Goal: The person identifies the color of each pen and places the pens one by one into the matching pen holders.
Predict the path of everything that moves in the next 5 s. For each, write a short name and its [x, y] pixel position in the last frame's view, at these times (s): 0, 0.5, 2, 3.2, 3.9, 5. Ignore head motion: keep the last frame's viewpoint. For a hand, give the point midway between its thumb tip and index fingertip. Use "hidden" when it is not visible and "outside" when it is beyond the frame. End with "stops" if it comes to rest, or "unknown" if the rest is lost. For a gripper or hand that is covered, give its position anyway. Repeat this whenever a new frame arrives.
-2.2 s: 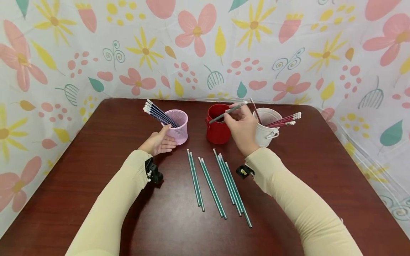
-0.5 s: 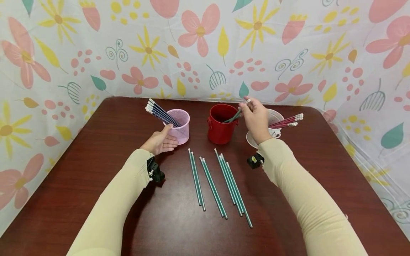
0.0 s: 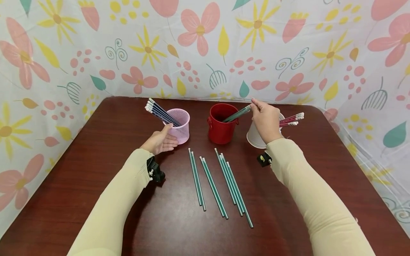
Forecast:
green pencil with white eraser: [240, 194] [240, 194] [245, 197] [247, 152] [245, 152] [247, 76]
right hand: [258, 101] [261, 103] [240, 182] [251, 147] [249, 146] [257, 69]

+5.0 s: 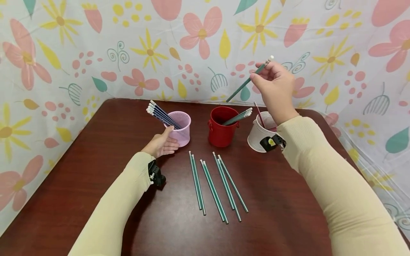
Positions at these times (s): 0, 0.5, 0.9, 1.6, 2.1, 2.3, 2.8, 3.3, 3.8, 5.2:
green pencil with white eraser: [250, 79] [238, 91] [233, 108] [232, 118] [234, 118] [236, 116] [236, 116] hidden hidden hidden
green pencil with white eraser: [233, 183] [233, 183] [233, 183] [233, 183] [233, 183] [233, 183] [233, 183] [233, 183] [233, 183] [238, 155]
right hand: [259, 73] [249, 85] [244, 104] [238, 118] [243, 117] [247, 118] [258, 121] [249, 159] [243, 183] [243, 153]

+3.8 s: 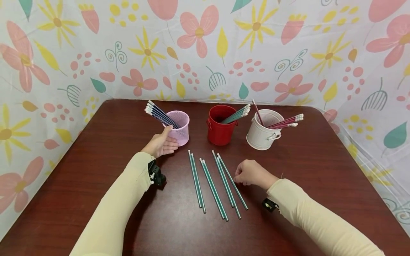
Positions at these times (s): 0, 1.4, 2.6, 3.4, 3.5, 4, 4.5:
green pencil with white eraser: [233, 181] [237, 153] [238, 106] [233, 91] [234, 88] [234, 76] [229, 96]
right hand: [243, 181] [242, 151] [242, 104] [239, 82] [239, 82] [237, 72] [233, 93]

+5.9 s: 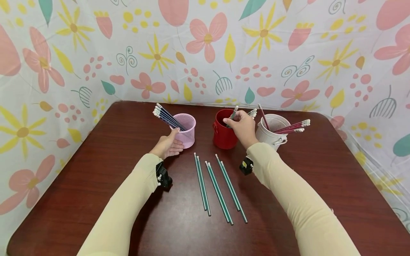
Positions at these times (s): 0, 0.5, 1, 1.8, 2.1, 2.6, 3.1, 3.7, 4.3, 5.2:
green pencil with white eraser: [233, 116] [239, 119] [241, 118] hidden hidden hidden hidden hidden hidden hidden
green pencil with white eraser: [234, 192] [234, 192] [234, 192] [235, 192] [235, 193] [235, 193] [235, 193] [235, 189] [236, 148] [242, 91]
right hand: [234, 119] [243, 119] [251, 125] [239, 182] [238, 184] [238, 184] [237, 184] [236, 180] [238, 140] [252, 86]

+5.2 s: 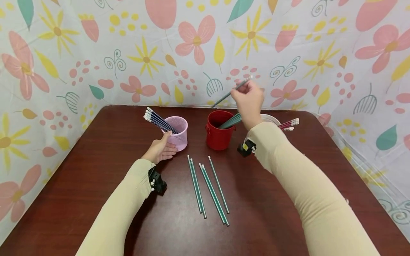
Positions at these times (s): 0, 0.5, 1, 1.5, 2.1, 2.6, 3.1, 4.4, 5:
green pencil with white eraser: [232, 92] [228, 118] [233, 118] [232, 118] hidden hidden hidden hidden hidden
green pencil with white eraser: [218, 184] [218, 184] [218, 184] [218, 184] [218, 184] [222, 184] [221, 184] [219, 165] [228, 128]
right hand: [241, 88] [233, 118] [237, 121] [245, 136] [225, 181] [226, 182] [226, 182] [222, 163] [231, 117]

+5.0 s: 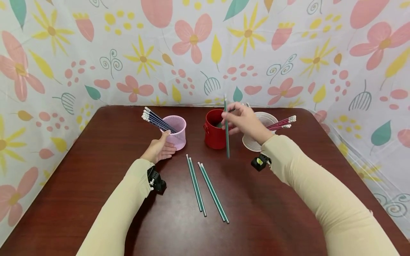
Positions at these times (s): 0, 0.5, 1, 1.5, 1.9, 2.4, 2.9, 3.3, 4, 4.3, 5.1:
green pencil with white eraser: [227, 127] [225, 98] [226, 94] [224, 93] [222, 107] [222, 116] [228, 116] [231, 117] [231, 117] hidden hidden
right hand: [229, 115] [235, 81] [241, 73] [235, 74] [231, 93] [228, 108] [232, 113] [242, 118] [240, 137] [223, 178] [218, 180]

